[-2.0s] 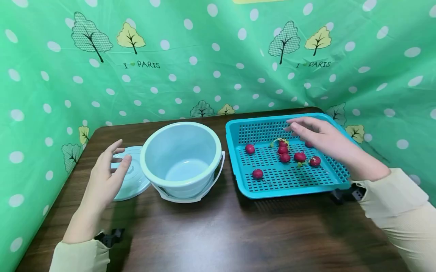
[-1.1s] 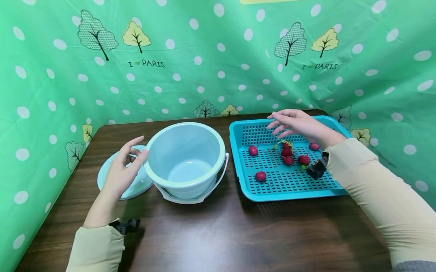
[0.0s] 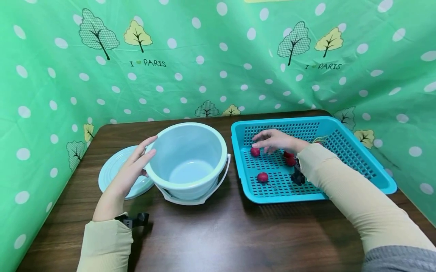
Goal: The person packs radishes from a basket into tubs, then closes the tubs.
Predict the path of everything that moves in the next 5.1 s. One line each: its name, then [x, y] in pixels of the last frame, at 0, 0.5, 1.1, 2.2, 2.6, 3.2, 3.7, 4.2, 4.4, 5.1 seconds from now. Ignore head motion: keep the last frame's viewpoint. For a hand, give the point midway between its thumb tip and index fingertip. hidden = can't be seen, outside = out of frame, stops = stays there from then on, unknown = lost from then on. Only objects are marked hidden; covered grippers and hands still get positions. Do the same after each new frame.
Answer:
red radish: [255, 152] [257, 152] [258, 151] [261, 137] [261, 131] [261, 118] [254, 111] [239, 114] [228, 119] [202, 127]
right hand: [260, 143] [261, 153] [263, 154] [267, 138] [267, 130] [268, 116] [261, 107] [246, 111] [235, 116] [208, 124]

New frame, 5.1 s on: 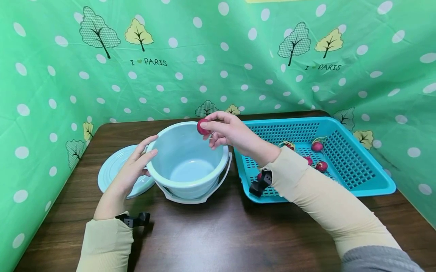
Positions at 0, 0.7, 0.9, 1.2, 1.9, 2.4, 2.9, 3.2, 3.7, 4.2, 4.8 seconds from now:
red radish: [204, 126] [195, 134] [196, 134] [190, 167] hidden hidden hidden hidden hidden hidden hidden
right hand: [209, 124] [199, 133] [200, 133] [201, 132] [220, 125] [240, 135] [254, 144] [260, 152] [265, 161] [268, 173] [269, 179]

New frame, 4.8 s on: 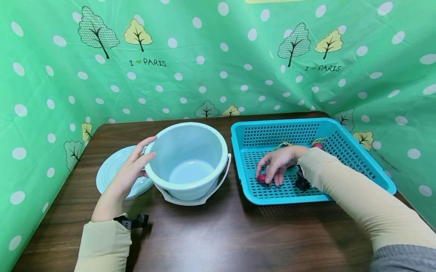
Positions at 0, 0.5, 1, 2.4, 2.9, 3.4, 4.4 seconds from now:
red radish: [263, 179] [263, 177] [261, 169] [244, 147] [231, 139] [215, 137] [204, 130]
right hand: [269, 181] [270, 180] [266, 171] [249, 149] [236, 140] [220, 137] [208, 129]

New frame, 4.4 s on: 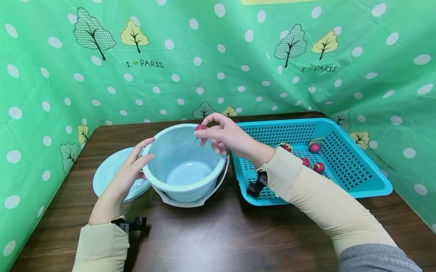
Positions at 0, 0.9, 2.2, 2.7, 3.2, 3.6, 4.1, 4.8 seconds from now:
red radish: [201, 131] [180, 170] stops
right hand: [206, 130] [217, 132] [266, 132] [279, 135] [295, 133] [300, 139] [295, 150] [297, 160]

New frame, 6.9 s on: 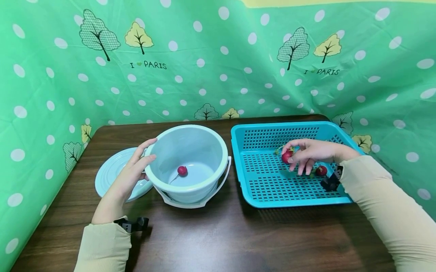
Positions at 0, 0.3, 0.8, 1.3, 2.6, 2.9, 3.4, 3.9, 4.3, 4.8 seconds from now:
red radish: [287, 157] [285, 154] [277, 149] [270, 142] [251, 134] [246, 134] [235, 132] [221, 135] [214, 141] [194, 173]
right hand: [294, 159] [292, 156] [284, 150] [277, 143] [257, 134] [250, 132] [239, 130] [226, 133] [219, 138] [223, 145]

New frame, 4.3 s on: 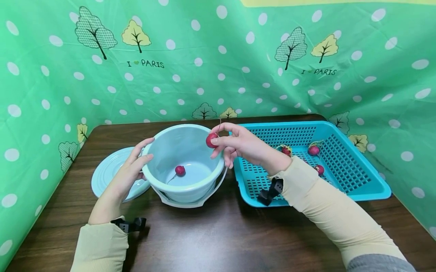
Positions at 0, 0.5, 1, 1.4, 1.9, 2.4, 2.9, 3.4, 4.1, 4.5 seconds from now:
red radish: [213, 141] [193, 173] stops
right hand: [218, 138] [222, 145] [236, 139] [252, 135] [270, 132] [279, 132] [289, 132] [292, 139] [291, 146] [291, 152]

